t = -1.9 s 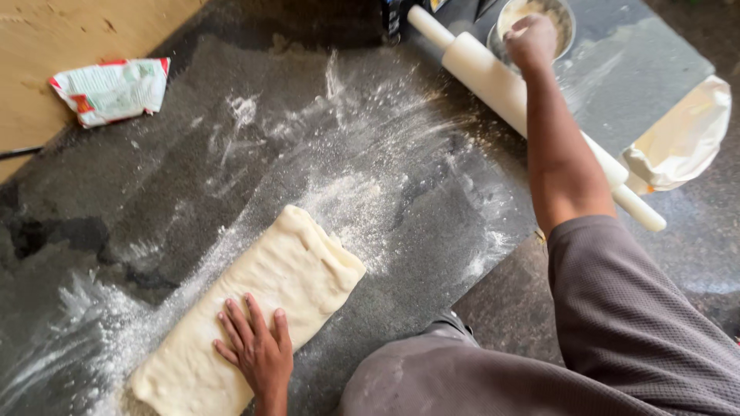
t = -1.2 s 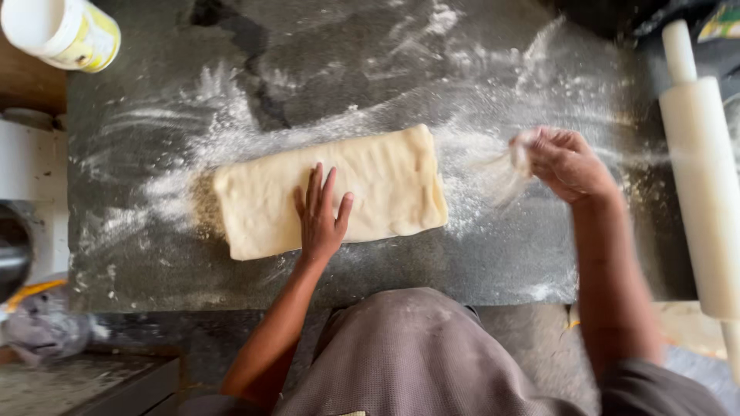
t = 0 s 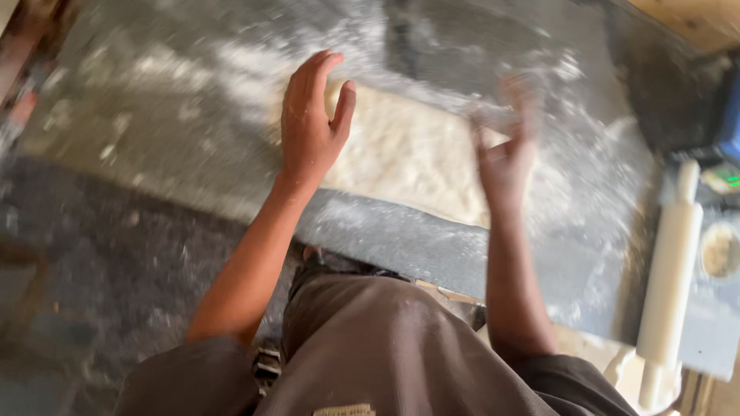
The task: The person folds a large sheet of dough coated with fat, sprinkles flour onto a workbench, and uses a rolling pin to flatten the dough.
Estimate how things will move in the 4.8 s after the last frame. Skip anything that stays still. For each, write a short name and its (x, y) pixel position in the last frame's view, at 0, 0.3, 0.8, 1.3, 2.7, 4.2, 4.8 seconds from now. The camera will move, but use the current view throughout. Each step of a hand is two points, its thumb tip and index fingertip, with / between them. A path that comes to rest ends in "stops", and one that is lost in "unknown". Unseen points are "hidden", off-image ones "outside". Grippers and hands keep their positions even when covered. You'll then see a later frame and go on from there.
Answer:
white rolling pin: (669, 283) (669, 283) (678, 267) (633, 241) (417, 171) (482, 169) (493, 157)
left hand: (345, 93)/(332, 66) (407, 127)/(396, 87) (467, 131)/(454, 90) (465, 141)/(443, 97) (281, 92)/(271, 117) (384, 46)/(375, 92) (395, 64)/(364, 87)
right hand: (486, 113)/(508, 84) (596, 207)/(628, 192) (673, 247)/(713, 263) (629, 235)/(671, 239) (550, 139)/(544, 168) (594, 154)/(582, 181) (598, 144)/(591, 172)

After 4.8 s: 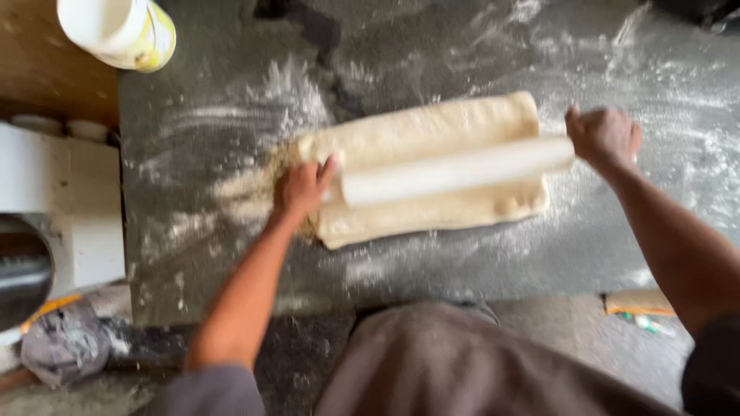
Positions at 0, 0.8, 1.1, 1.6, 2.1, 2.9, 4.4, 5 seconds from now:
white rolling pin: (458, 171) (396, 191) (384, 158) (381, 183) (394, 235) (431, 141) (439, 146) (417, 110)
left hand: (316, 148)/(304, 175) (267, 169)/(263, 192) (263, 149)/(255, 170) (261, 169)/(253, 190) (269, 219)/(266, 238) (289, 126)/(302, 153) (276, 106)/(272, 136) (263, 85)/(268, 108)
right hand: (570, 111)/(576, 144) (535, 137)/(538, 167) (515, 105)/(517, 135) (517, 128)/(525, 146) (523, 171)/(531, 201) (571, 85)/(574, 117) (561, 163)/(571, 180) (516, 81)/(518, 106)

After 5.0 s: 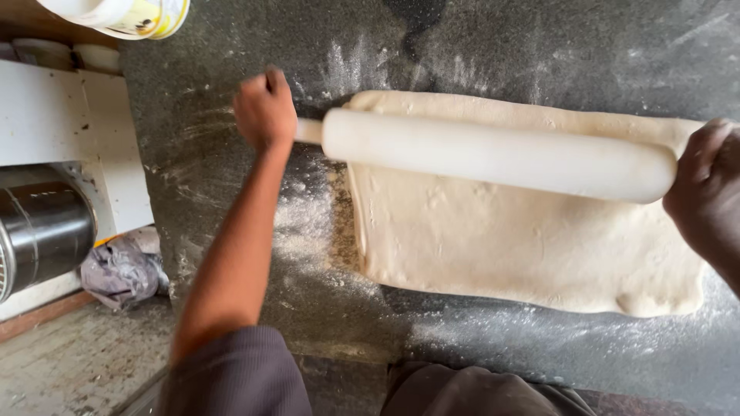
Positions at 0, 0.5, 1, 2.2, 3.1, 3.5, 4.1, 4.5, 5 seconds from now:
white rolling pin: (497, 155) (447, 213) (568, 247) (547, 220) (533, 163) (511, 315) (542, 280) (549, 106) (522, 240)
left hand: (269, 79)/(278, 112) (289, 167)/(277, 200) (324, 171)/(339, 223) (326, 160)/(333, 200) (318, 132)/(307, 156) (323, 265)/(310, 280) (320, 206)/(334, 250) (306, 69)/(320, 122) (352, 211)/(341, 232)
right hand: (687, 138)/(672, 177) (655, 164)/(651, 216) outside outside outside outside/(737, 307) outside outside outside

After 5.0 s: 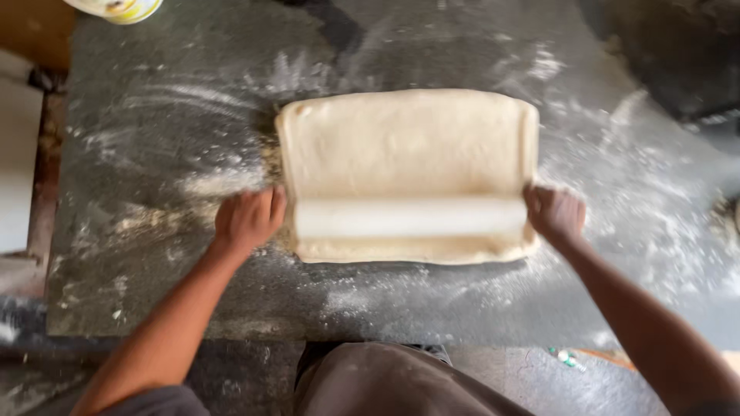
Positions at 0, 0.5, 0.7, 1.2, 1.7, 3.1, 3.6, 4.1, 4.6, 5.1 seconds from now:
white rolling pin: (410, 217) (396, 128) (403, 205) (427, 245) (441, 142) (389, 224) (411, 240) (464, 184) (471, 234) (371, 283)
left hand: (287, 196)/(274, 219) (272, 94)/(266, 94) (268, 181)/(258, 173) (289, 215)/(286, 251) (293, 86)/(304, 124) (252, 201)/(245, 203) (279, 217)/(272, 248) (305, 146)/(316, 178) (333, 185)/(332, 217) (253, 320)/(252, 344)
right hand: (523, 182)/(530, 201) (517, 128)/(519, 159) (531, 184)/(534, 211) (545, 199)/(553, 231) (567, 117)/(569, 147) (528, 205)/(534, 228) (540, 201)/(543, 221) (595, 157)/(593, 175) (609, 204)/(602, 222) (483, 221)/(490, 222)

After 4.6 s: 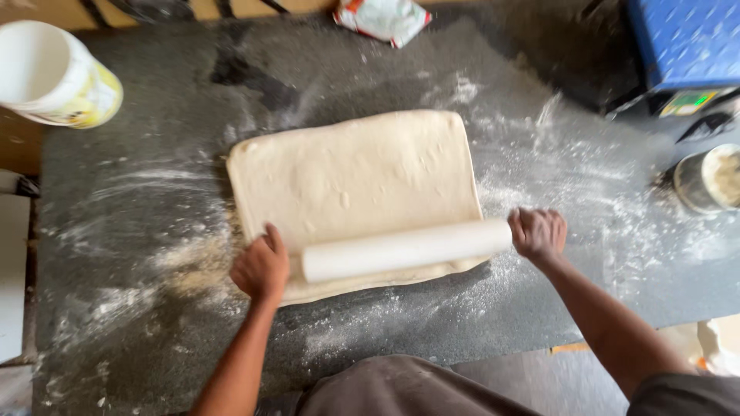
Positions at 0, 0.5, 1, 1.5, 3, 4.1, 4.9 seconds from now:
rectangular sheet of dough: (356, 203) (356, 203) (356, 203) (356, 203) (356, 203) (349, 227) (300, 233)
white rolling pin: (407, 250) (333, 296) (318, 394) (267, 372) (133, 389) (116, 383) (116, 383)
left hand: (269, 223)/(274, 255) (202, 373)/(206, 404) outside outside outside (267, 302)/(248, 313) (203, 241)/(166, 232)
right hand: (514, 201)/(517, 219) (409, 233)/(419, 235) (228, 339)/(228, 326) (314, 305)/(312, 296) (399, 315)/(398, 303) (443, 261)/(454, 266) (394, 289)/(400, 285)

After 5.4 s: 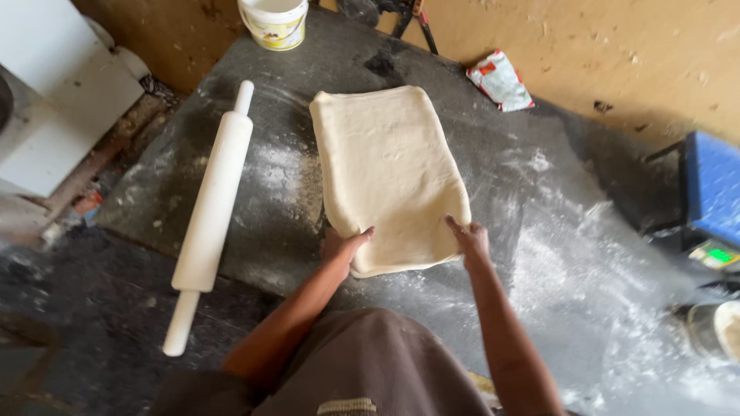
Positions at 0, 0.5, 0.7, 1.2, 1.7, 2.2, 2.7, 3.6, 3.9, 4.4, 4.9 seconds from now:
rectangular sheet of dough: (391, 179) (382, 185) (368, 204) (388, 156) stops
white rolling pin: (213, 202) (213, 202) (213, 202) (256, 214) (285, 229) (336, 222) (397, 224) (377, 245) (381, 246) (387, 167) (378, 232)
left hand: (374, 231)/(349, 236) (341, 216)/(326, 208) (286, 248)/(262, 235) (235, 323)/(225, 346) (191, 314)/(186, 312) (217, 212)/(199, 227) (311, 132)/(296, 148) (291, 169)/(280, 180) (289, 174)/(273, 183) (320, 81)/(314, 82) (293, 140)/(285, 148)
right hand: (447, 222)/(453, 230) (422, 241)/(428, 241) (418, 280)/(430, 284) (360, 223)/(377, 211) (301, 133)/(312, 115) (429, 175)/(438, 190) (502, 220)/(500, 234) (475, 237)/(479, 258) (481, 239)/(487, 259) (469, 178)/(473, 188) (484, 223)/(487, 234)

